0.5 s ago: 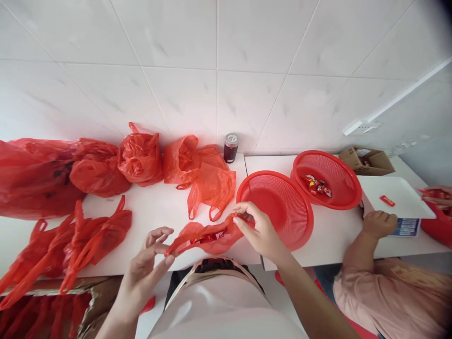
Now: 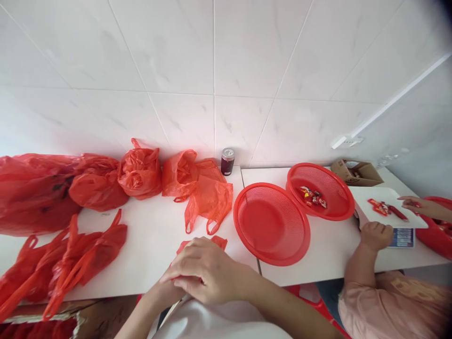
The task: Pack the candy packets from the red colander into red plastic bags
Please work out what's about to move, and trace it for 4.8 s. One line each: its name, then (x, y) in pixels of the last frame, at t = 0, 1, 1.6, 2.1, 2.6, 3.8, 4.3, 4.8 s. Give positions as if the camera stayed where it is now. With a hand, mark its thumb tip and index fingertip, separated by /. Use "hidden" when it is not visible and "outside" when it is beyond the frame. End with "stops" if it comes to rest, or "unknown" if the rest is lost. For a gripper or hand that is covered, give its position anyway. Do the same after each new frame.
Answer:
red plastic bag of candy: (205, 245) (194, 256) (197, 240) (197, 247) (206, 264) (204, 246) (219, 238) (212, 242)
right hand: (180, 272)/(167, 275) (194, 237)/(186, 234) (217, 210)/(221, 220) (231, 206)/(226, 209) (203, 231)/(204, 231) (235, 198)/(227, 207) unknown

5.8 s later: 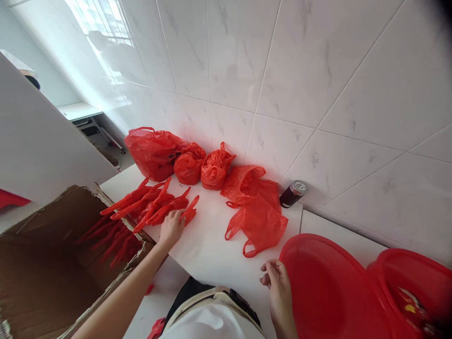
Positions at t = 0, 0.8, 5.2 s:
red plastic colander: (417, 294) (417, 294) (319, 251)
left hand: (186, 219)/(188, 214) (212, 243)/(214, 235) unknown
right hand: (268, 263)/(267, 266) (253, 265)/(250, 262) (312, 301)/(306, 288)

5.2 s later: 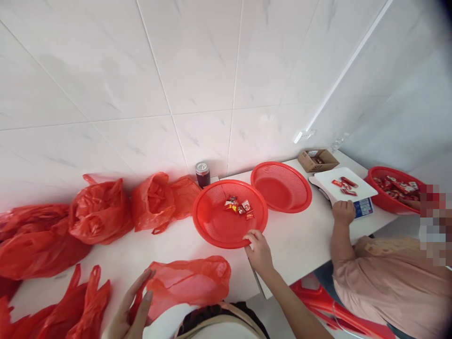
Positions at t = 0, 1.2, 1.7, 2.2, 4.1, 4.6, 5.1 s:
thin red plastic bag: hidden (206, 274) (208, 270) (203, 272) (200, 281) (200, 283) (175, 289)
handful of candy packets: (235, 205) (243, 207) (221, 229) hidden (198, 273) (196, 274) (193, 274)
right hand: (249, 246)/(243, 241) (239, 211)/(240, 202) (219, 226)/(212, 224) unknown

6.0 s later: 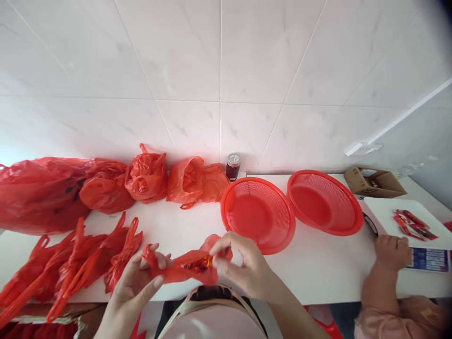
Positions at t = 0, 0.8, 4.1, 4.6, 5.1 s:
thin red plastic bag: (191, 265) (192, 244) hidden (201, 252) (191, 264)
handful of candy packets: (198, 265) (197, 249) stops
left hand: (161, 275)/(157, 249) (152, 263)/(147, 249) unknown
right hand: (218, 266)/(215, 260) (230, 255)/(227, 242) unknown

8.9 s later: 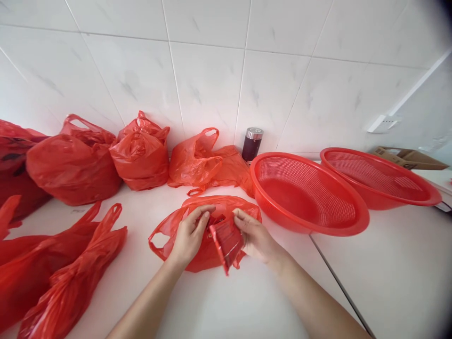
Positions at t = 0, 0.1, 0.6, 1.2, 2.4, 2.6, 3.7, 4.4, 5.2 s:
thin red plastic bag: (203, 234) (203, 234) (211, 230) (217, 231) stops
handful of candy packets: (227, 241) (219, 239) (228, 212) hidden hidden hidden hidden hidden hidden
small dark wrapped candy: hidden hidden hidden hidden (231, 226) (239, 219) (236, 220) hidden hidden
left hand: (208, 215)/(215, 207) (210, 221)/(217, 210) (213, 232)/(220, 225) (213, 236)/(219, 226) (217, 235)/(214, 204) (221, 228)/(223, 213) (215, 222)/(219, 225) (207, 233)/(210, 211) (220, 223)/(218, 228)
right hand: (235, 215)/(234, 222) (232, 218)/(232, 225) (240, 209)/(238, 208) (244, 221)/(231, 206) (227, 228)/(229, 221) (228, 220)/(238, 213) (239, 210)/(238, 216) (224, 222)/(223, 223) (230, 218)/(230, 219)

